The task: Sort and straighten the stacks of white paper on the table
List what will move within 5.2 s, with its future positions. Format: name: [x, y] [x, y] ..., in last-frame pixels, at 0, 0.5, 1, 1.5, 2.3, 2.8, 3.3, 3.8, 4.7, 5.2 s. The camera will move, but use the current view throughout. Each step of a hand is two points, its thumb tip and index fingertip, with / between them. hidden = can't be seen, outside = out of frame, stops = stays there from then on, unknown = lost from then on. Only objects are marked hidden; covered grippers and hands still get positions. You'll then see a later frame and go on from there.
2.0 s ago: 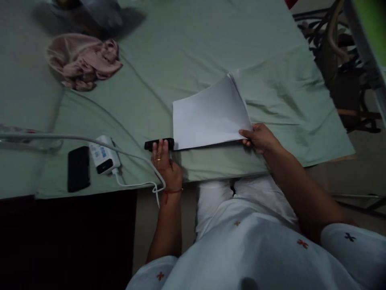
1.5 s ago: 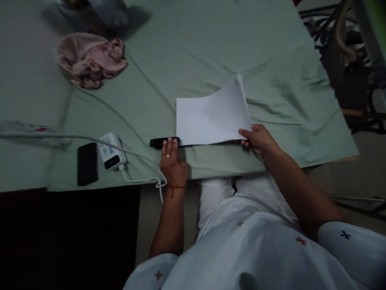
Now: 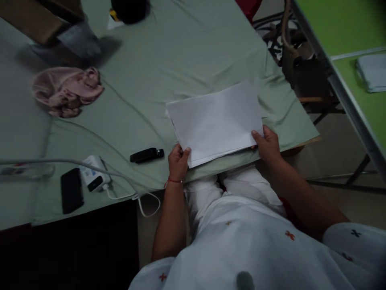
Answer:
stack of white paper sheets: [216, 125] [217, 126] [221, 122] [223, 119] [224, 119] [224, 120] [222, 119] [222, 122] [223, 127] [223, 126]
left hand: [191, 147]/[188, 148] [192, 147]/[189, 150] [191, 147]/[188, 155] [191, 148]/[189, 156] [194, 151]/[191, 148] [189, 150]/[189, 150] [192, 152]/[181, 140] [192, 149]/[179, 142] [184, 146]/[185, 151] [184, 145]/[182, 157]
right hand: [251, 130]/[252, 132] [254, 128]/[256, 130] [257, 126]/[258, 129] [257, 126]/[257, 127] [259, 125]/[260, 129] [259, 125]/[258, 126] [257, 127]/[257, 128] [256, 127]/[257, 129] [256, 127]/[261, 128] [258, 125]/[261, 127]

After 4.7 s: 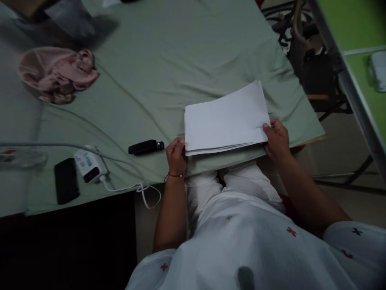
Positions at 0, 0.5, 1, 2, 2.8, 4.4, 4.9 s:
stack of white paper sheets: [227, 122] [228, 121] [227, 118] [229, 116] [227, 121] [220, 111] [215, 112]
left hand: [186, 140]/[186, 145] [186, 138]/[182, 151] [189, 144]/[185, 149] [192, 149]/[180, 137] [186, 138]/[181, 131] [191, 130]/[179, 118] [192, 135]/[182, 123]
right hand: [262, 123]/[266, 124] [264, 120]/[266, 124] [267, 120]/[268, 123] [270, 121]/[270, 123] [265, 121]/[268, 124] [249, 119]/[255, 106] unknown

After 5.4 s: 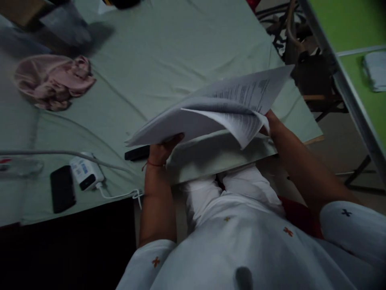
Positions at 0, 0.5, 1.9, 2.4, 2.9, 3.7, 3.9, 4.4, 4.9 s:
stack of white paper sheets: [214, 112] [208, 109] [209, 105] [209, 113] [206, 132] [208, 134] [209, 131] [198, 126] [188, 124]
left hand: [184, 136]/[176, 131] [185, 132]/[184, 128] [189, 129]/[183, 122] [189, 140]/[192, 144] [189, 159]/[187, 170] [186, 161]/[182, 169] [179, 160]/[178, 167] [167, 163]/[163, 162] [146, 168]/[138, 155]
right hand: [244, 108]/[245, 111] [238, 125]/[241, 118] [236, 109]/[240, 99] [237, 111]/[242, 108] [231, 118]/[242, 124] [236, 148]/[246, 151] [236, 146]/[246, 148] [223, 139]/[235, 140] [215, 135]/[222, 135]

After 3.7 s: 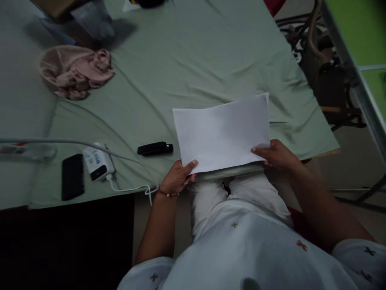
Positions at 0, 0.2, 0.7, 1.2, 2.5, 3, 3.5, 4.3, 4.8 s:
stack of white paper sheets: [223, 135] [225, 132] [213, 127] [203, 124] [216, 115] [218, 115] [218, 115] [221, 113] [244, 120]
left hand: [199, 161]/[194, 168] [193, 159]/[190, 166] [179, 161]/[173, 159] [157, 163]/[151, 151] [87, 218]/[62, 214] [95, 170]/[62, 175] [90, 174]/[59, 176] [206, 203]/[213, 206] [187, 128]/[191, 130]
right hand: [250, 152]/[260, 156] [251, 150]/[260, 153] [238, 142]/[249, 144] [229, 137]/[236, 138] [247, 132]/[248, 135] [248, 132]/[247, 133] [247, 132]/[247, 133] [247, 130]/[248, 130] [267, 139]/[273, 140]

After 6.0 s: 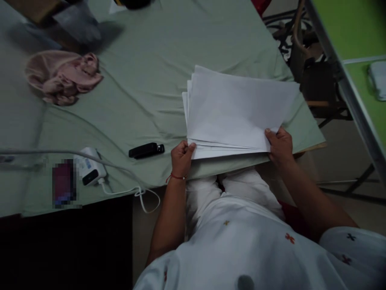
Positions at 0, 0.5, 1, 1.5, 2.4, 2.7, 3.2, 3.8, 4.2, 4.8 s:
stack of white paper sheets: [236, 114] [235, 115] [236, 116] [235, 118] [228, 125] [229, 122] [230, 121] [228, 133] stops
left hand: [195, 143]/[192, 150] [192, 143]/[191, 150] [197, 149]/[191, 142] [195, 144]/[184, 137] [190, 141]/[184, 149] [191, 142]/[184, 151] [190, 144]/[185, 148] [185, 139]/[188, 136] [192, 144]/[192, 138] [185, 139]/[188, 137]

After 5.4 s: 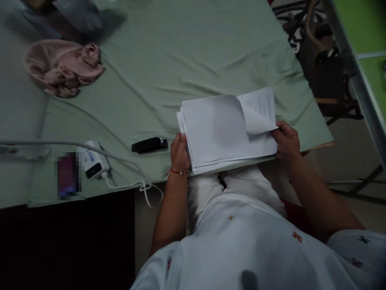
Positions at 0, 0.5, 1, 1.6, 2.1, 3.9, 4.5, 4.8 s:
stack of white paper sheets: [229, 130] [230, 134] [230, 135] [231, 134] [227, 139] [232, 113] [227, 101] [217, 114]
left hand: [185, 134]/[188, 134] [185, 135]/[189, 134] [186, 134]/[191, 136] [186, 134]/[192, 137] [186, 135]/[190, 135] [205, 125]/[197, 117] [202, 135]/[203, 138] [199, 143]/[199, 155]
right hand: [269, 127]/[272, 128] [267, 132]/[271, 126] [265, 135]/[269, 127] [265, 135]/[267, 128] [266, 131]/[268, 132] unknown

